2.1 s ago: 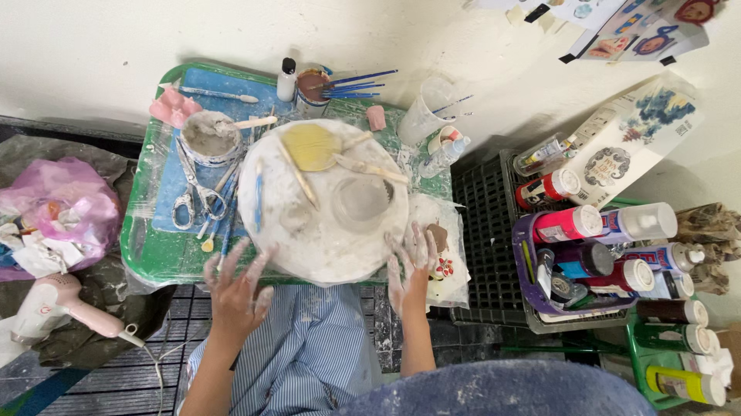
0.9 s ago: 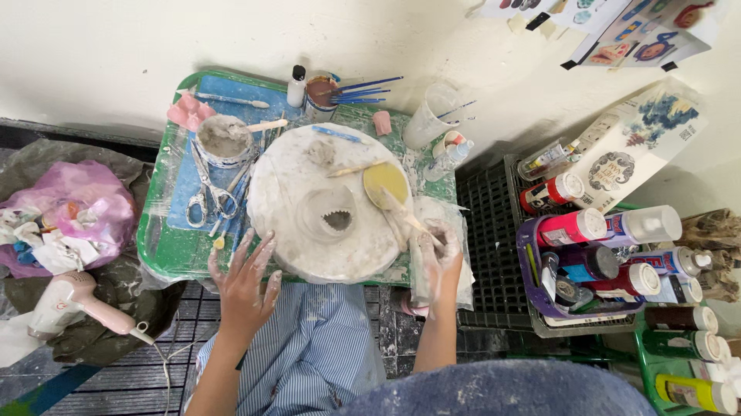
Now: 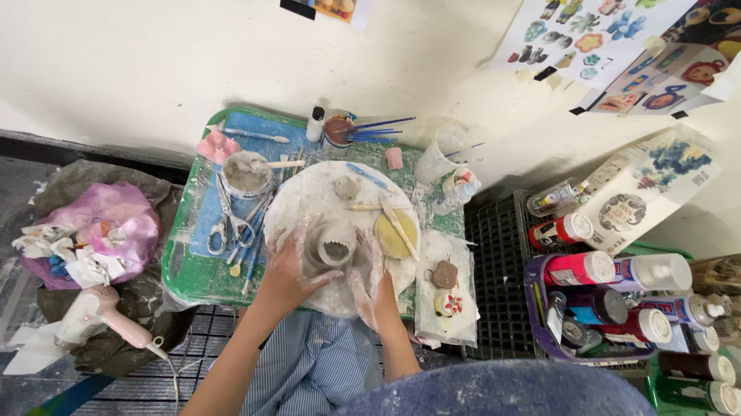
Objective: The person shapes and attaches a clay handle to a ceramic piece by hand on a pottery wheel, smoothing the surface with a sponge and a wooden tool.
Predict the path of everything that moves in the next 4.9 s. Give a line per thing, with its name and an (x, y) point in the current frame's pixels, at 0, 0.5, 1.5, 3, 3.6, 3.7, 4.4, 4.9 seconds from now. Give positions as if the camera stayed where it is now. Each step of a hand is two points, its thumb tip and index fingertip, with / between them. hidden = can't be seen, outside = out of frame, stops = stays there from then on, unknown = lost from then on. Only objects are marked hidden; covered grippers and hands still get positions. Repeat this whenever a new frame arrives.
grey clay pot with serrated opening: (331, 245) (325, 235) (331, 206) (319, 231) (327, 243) (327, 243) (348, 239) (366, 241)
round yellow sponge: (395, 233) (385, 250) (357, 275) (377, 256) (388, 224) (388, 224) (382, 195) (349, 179)
broad wooden modeling knife: (398, 228) (398, 243) (357, 287) hidden (387, 215) (387, 215) (384, 191) (346, 175)
slim wooden sculpting tool: (382, 285) (369, 293) (307, 283) (359, 293) hidden hidden hidden (389, 190)
pointed wooden sculpting stick: (367, 207) (369, 214) hidden (367, 217) (356, 202) (356, 202) (345, 192) (326, 202)
blue plastic sculpting tool: (368, 177) (385, 186) (412, 233) (385, 189) (354, 171) (354, 171) (322, 162) (281, 199)
small grey clay lump: (345, 187) (359, 190) hidden (360, 190) (332, 185) (332, 185) (316, 188) (302, 225)
left hand: (338, 279)/(308, 221) (328, 263)/(297, 197) (318, 243)/(288, 196) (306, 263)/(278, 204) (290, 263)/(276, 225) (287, 264)/(276, 227) (285, 269)/(282, 239) (295, 271)/(288, 240)
right hand: (352, 273)/(370, 236) (393, 259)/(407, 228) (366, 234)/(398, 188) (370, 255)/(389, 207) (387, 250)/(396, 231) (389, 247)/(397, 234) (414, 233)/(416, 226) (377, 240)/(389, 220)

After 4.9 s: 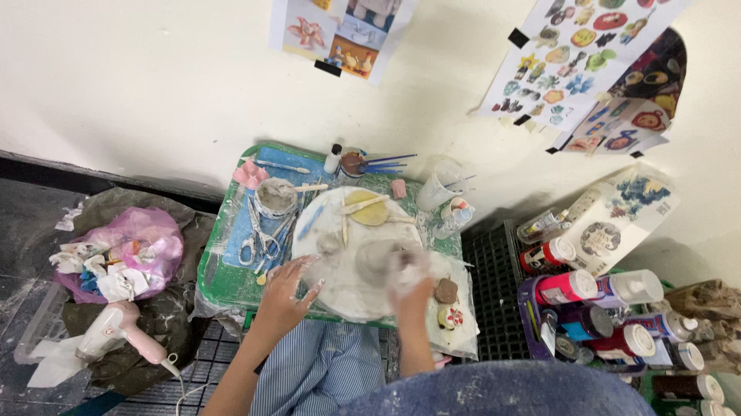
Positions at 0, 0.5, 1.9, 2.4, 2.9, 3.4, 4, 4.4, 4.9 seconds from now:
round yellow sponge: (366, 208) (351, 210) stops
broad wooden modeling knife: (364, 205) (347, 209) stops
slim wooden sculpting tool: (399, 220) (388, 210) stops
blue plastic sculpting tool: (310, 222) (306, 242) stops
small grey clay lump: (328, 244) (323, 260) (335, 277) (337, 298) (321, 279) (341, 273) stops
grey clay piece for the handle: hidden hidden hidden hidden (395, 309) (395, 312) (360, 326) (354, 327) (310, 318)
left hand: (318, 285)/(313, 258) (307, 277)/(307, 257) (329, 287)/(329, 265) (335, 296)/(330, 281) (327, 285)/(325, 268) (354, 311)/(355, 288) (355, 338)/(355, 320) (357, 341)/(348, 310) (329, 319)/(320, 300)
right hand: (390, 260)/(400, 243) (337, 267)/(341, 242) (339, 292)/(342, 266) (350, 300)/(355, 292) (382, 303)/(390, 294) (378, 309)/(383, 305) (367, 328)/(368, 321) (364, 336)/(364, 325) (353, 297)/(368, 270)

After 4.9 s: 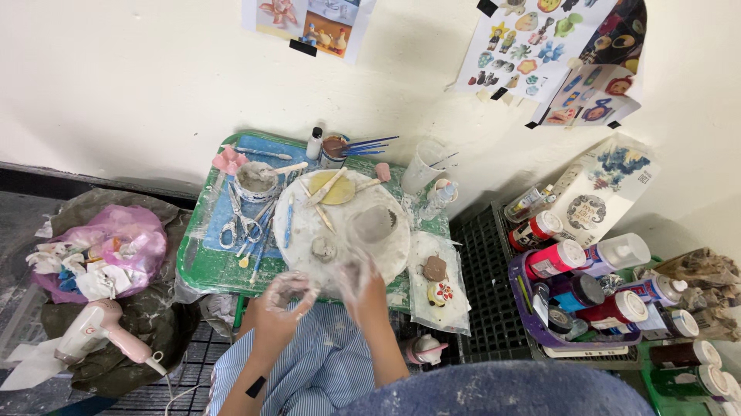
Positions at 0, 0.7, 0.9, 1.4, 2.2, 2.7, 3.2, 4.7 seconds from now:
small grey clay lump: (324, 248) (314, 236) (325, 254) (329, 268) (330, 262) (324, 263) (320, 260) (311, 239)
grey clay piece for the handle: (295, 292) (259, 278) (256, 283) (271, 280) (289, 281) hidden hidden (387, 273)
left hand: (314, 292)/(305, 275) (271, 276)/(266, 261) (270, 275)/(271, 266) (284, 280)/(276, 261) (301, 283)/(296, 265) (321, 268)/(316, 250) (318, 269)/(312, 252) (323, 259)/(318, 238)
right hand: (337, 268)/(351, 242) (299, 251)/(313, 216) (311, 250)/(327, 219) (319, 270)/(321, 246) (327, 267)/(338, 253) (332, 272)/(334, 252) (330, 273)/(333, 256) (388, 272)/(385, 261)

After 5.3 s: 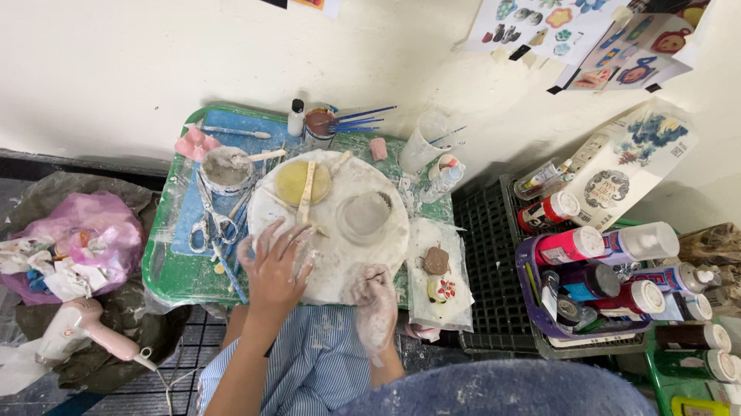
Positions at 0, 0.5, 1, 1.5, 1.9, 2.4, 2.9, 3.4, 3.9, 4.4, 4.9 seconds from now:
round yellow sponge: (303, 183) (303, 183) (303, 183) (303, 183) (303, 183) (303, 183) (303, 183) (303, 183) (291, 181) (427, 156) (382, 174)
broad wooden modeling knife: (307, 192) (289, 194) stops
small grey clay lump: (289, 251) (296, 248) (296, 248) (296, 248) (276, 236) (283, 211) (262, 217) (247, 243) (273, 228) (283, 212) (296, 228)
grey clay piece for the handle: (375, 278) (357, 283) (334, 290) (339, 258) (331, 256) (322, 253) (337, 262) (310, 249) (310, 249) (310, 249) (269, 234)
left hand: (313, 261)/(302, 235) (335, 286)/(337, 238) (319, 278)/(329, 230) (290, 273)/(295, 254) (294, 241)/(275, 221) (313, 238)/(280, 211) (289, 234)/(266, 210) (276, 242)/(267, 233) (290, 234)/(269, 218) (296, 224)/(281, 207) (284, 226)/(277, 202)
right hand: (369, 280)/(371, 271) (357, 291)/(355, 256) (351, 309)/(362, 254) (335, 250)/(342, 232) (297, 260)/(303, 229) (314, 259)/(320, 237) (328, 276)/(343, 250) (316, 226)/(325, 201) (308, 175)/(317, 166) (451, 145)/(450, 137) (405, 186)/(416, 171)

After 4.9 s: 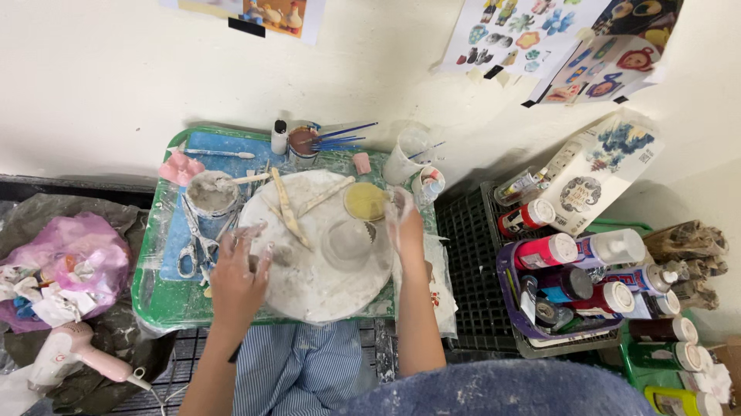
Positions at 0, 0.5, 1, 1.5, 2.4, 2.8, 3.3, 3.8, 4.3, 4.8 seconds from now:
grey clay piece for the handle: (255, 263) (335, 293) (341, 295) hidden hidden hidden (304, 290) (323, 287) stops
left hand: (269, 254)/(262, 230) (329, 295)/(330, 259) (336, 308)/(338, 281) (329, 301)/(324, 256) (251, 305)/(286, 247) (278, 304)/(292, 252) (285, 276)/(301, 248) (315, 299)/(307, 280) stops
right hand: (388, 205)/(399, 189) (331, 298)/(336, 280) (348, 299)/(349, 284) (347, 315)/(339, 270) (308, 317)/(316, 233) (285, 301)/(312, 244) (318, 300)/(331, 274) (336, 302)/(335, 283) (335, 299)/(331, 282) (332, 294)/(334, 274)

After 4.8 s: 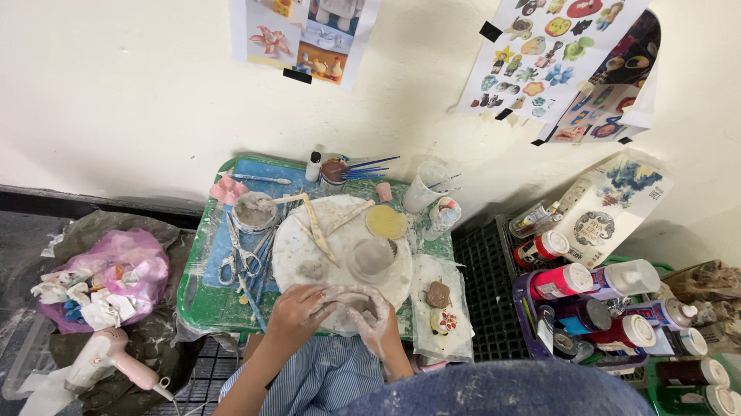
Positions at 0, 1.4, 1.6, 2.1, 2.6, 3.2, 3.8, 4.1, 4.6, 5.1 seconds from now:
grey clay piece for the handle: (346, 298) hidden hidden hidden hidden hidden (323, 293) (359, 304) (370, 280) (369, 280)
left hand: (334, 308)/(331, 291) (308, 296)/(318, 250) (334, 308)/(343, 264) (313, 306)/(337, 249) (280, 334)/(317, 268) (292, 307)/(305, 260) (308, 275)/(326, 249) (348, 306)/(350, 289) (343, 282)/(354, 272) (342, 280)/(351, 270)
right hand: (353, 309)/(355, 290) (341, 338)/(339, 284) (367, 320)/(368, 272) (336, 309)/(354, 275) (348, 291)/(350, 244) (337, 324)/(341, 247) (340, 312)/(345, 288) (375, 314)/(375, 300) (386, 296)/(389, 284) (387, 295)/(386, 282)

